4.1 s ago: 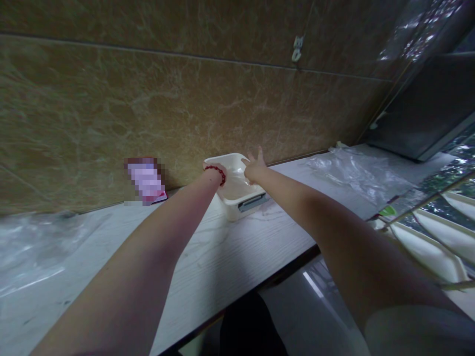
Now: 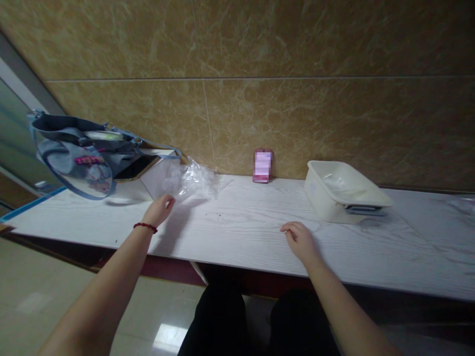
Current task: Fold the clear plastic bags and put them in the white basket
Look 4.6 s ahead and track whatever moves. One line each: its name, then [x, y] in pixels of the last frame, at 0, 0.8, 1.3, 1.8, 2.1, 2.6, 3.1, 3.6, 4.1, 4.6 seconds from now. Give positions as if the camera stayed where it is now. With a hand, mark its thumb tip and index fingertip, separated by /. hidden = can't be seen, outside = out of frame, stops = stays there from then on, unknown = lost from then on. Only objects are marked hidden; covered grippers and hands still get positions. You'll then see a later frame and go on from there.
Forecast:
clear glove-shaped plastic bag: [186, 188] [225, 204] [239, 220] [267, 237] [258, 236] [259, 224] [251, 230] [255, 199] [257, 185] [265, 184]
left hand: [174, 201]/[173, 201] [220, 188]/[217, 198] [240, 199]/[239, 216] [240, 214]/[239, 212] [247, 198]/[243, 203] [270, 203]/[261, 209] [261, 200]/[257, 201] [239, 173]/[235, 171] [251, 165]/[250, 164] [255, 171]/[254, 170]
right hand: [289, 232]/[282, 232] [251, 217]/[252, 201] [249, 223]/[246, 207] [262, 209]/[257, 218] [261, 211]/[261, 205] [258, 200]/[261, 195] [262, 199]/[261, 182] [285, 168]/[286, 169] [276, 157]/[278, 157] [283, 173]/[281, 173]

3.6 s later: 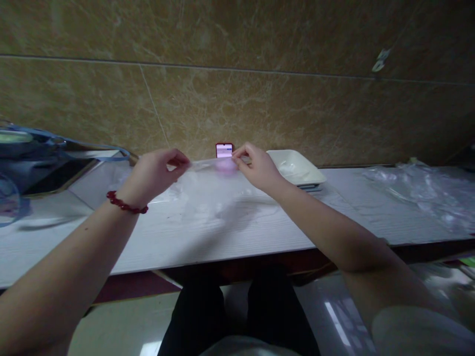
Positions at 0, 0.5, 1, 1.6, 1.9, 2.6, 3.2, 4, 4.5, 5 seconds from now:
clear glove-shaped plastic bag: [210, 193] [217, 179] [224, 178] [226, 216] [222, 218] [228, 216] [227, 211] stops
left hand: [190, 169]/[187, 168] [207, 160]/[206, 159] [212, 166]/[212, 164] [212, 231]/[214, 230] [202, 232]/[206, 230] [230, 226]/[224, 207] [228, 216]/[222, 200] [231, 215]/[224, 199] unknown
right hand: [233, 160]/[235, 160] [230, 149]/[232, 150] [238, 165]/[236, 165] [240, 233]/[240, 233] [241, 234]/[237, 229] [231, 193]/[227, 193] [244, 188]/[240, 186] [228, 188]/[229, 189] [226, 192]/[228, 194] [225, 185]/[228, 187]

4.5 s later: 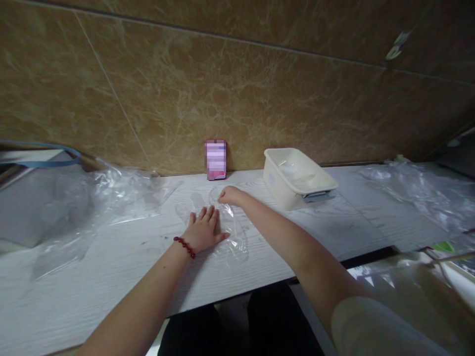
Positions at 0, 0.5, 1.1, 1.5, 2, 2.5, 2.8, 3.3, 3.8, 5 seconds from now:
clear glove-shaped plastic bag: [223, 226] [223, 224] [224, 221] [226, 220] [230, 226] [231, 226] [231, 227] [229, 227] [228, 227] [212, 227]
right hand: [220, 202]/[222, 203] [219, 193]/[221, 195] [237, 204]/[243, 204] [246, 211]/[248, 211] [243, 219]/[244, 208] [241, 220]/[240, 207] [241, 226]/[240, 211] [243, 225]/[238, 220] [243, 230]/[240, 225] [226, 208]/[223, 203]

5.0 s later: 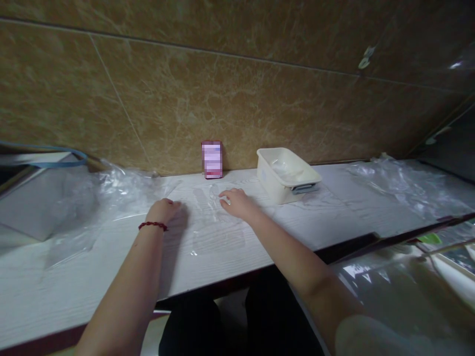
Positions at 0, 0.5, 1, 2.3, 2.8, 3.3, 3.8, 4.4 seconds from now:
left hand: [180, 204]/[174, 207] [185, 197]/[184, 200] [203, 198]/[202, 200] [200, 211]/[195, 202] [196, 213]/[196, 204] [195, 210]/[198, 203] [194, 212]/[197, 204] [196, 214]/[198, 205]
right hand: [222, 202]/[219, 198] [209, 207]/[204, 205] [208, 203]/[204, 189] [216, 201]/[211, 203] stops

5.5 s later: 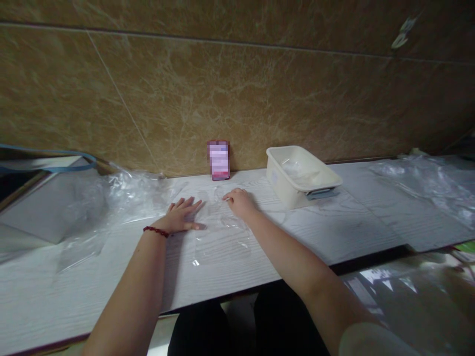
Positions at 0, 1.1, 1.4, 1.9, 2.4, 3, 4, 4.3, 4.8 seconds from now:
clear glove-shaped plastic bag: [217, 228] [222, 231] [222, 231] [219, 239] [213, 244] stops
left hand: [199, 227]/[201, 203] [197, 243]/[205, 226] [198, 267]/[203, 258] [198, 267]/[201, 265] [187, 243]/[182, 229] [194, 229]/[191, 232] [198, 244]/[194, 234] [194, 239]/[197, 232] [196, 243]/[199, 226]
right hand: [231, 199]/[223, 199] [258, 262]/[249, 246] [257, 264]/[248, 251] [243, 277]/[236, 253] [244, 265]/[239, 262] [235, 266]/[232, 250] [214, 222]/[210, 224] [216, 219]/[213, 222] [221, 225]/[215, 227]

